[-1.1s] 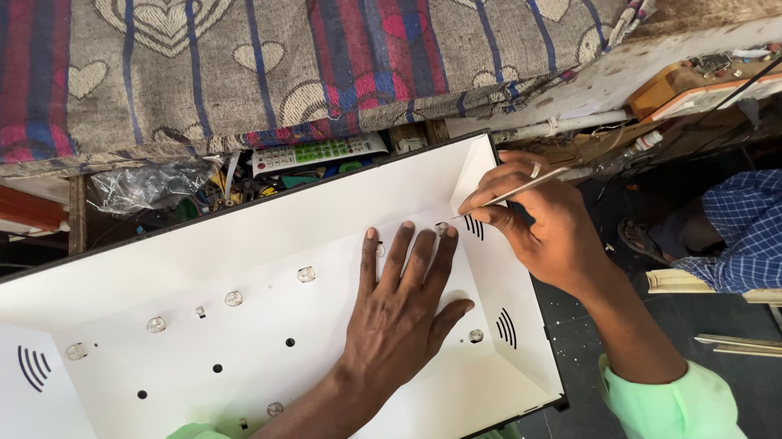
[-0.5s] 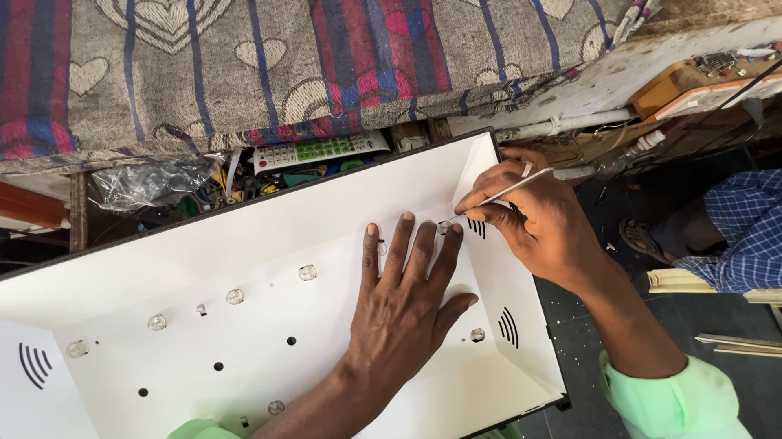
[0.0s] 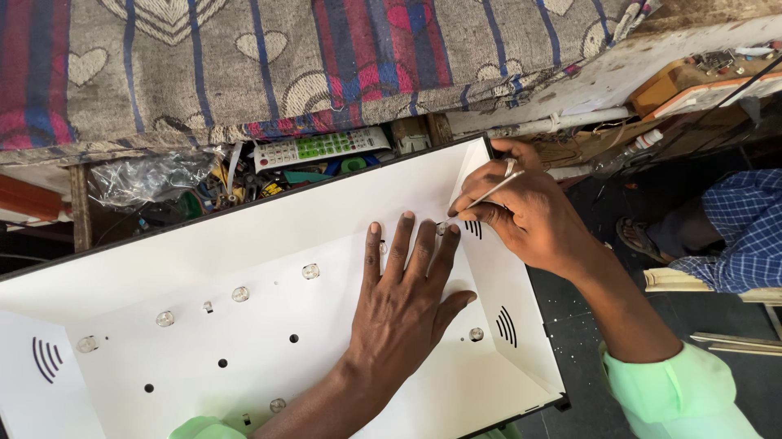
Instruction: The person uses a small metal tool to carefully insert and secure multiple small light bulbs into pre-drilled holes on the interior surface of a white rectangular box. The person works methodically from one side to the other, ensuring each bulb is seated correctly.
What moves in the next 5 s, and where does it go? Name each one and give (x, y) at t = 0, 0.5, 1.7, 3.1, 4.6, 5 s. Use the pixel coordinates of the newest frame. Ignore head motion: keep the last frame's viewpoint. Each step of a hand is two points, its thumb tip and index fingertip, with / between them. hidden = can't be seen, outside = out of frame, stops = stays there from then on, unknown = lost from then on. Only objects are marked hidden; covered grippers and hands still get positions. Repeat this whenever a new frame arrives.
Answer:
metal tweezers: (489, 193) (493, 188) (488, 183) (485, 195) (510, 204) (530, 235)
left hand: (471, 295)/(449, 228) (469, 294)/(447, 228) (471, 294)/(447, 228) (468, 293)/(445, 228) (455, 267)/(449, 219) (453, 213)/(460, 141)
right hand: (467, 213)/(461, 208) (470, 206)/(466, 200) (470, 203)/(462, 201) (460, 209)/(460, 207) (470, 216)/(472, 210) (480, 227)/(488, 222)

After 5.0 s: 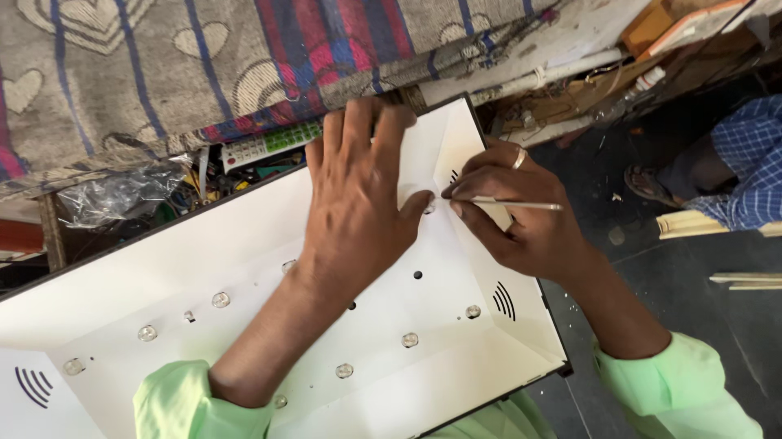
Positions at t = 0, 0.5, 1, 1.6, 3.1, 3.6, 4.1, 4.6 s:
metal tweezers: (506, 202) (510, 197) (509, 199) (511, 201) (501, 236) (502, 244) (495, 254) (494, 262)
left hand: (424, 195)/(407, 120) (429, 196)/(411, 116) (427, 200)/(409, 119) (429, 202)/(410, 119) (424, 198)/(401, 116) (422, 197)/(392, 104) (428, 194)/(399, 115) (433, 194)/(399, 105)
right hand: (454, 204)/(459, 197) (459, 204)/(464, 197) (456, 207)/(464, 201) (458, 206)/(466, 202) (457, 215)/(475, 217) (460, 215)/(474, 217) (462, 219)/(463, 218) (462, 227)/(459, 224)

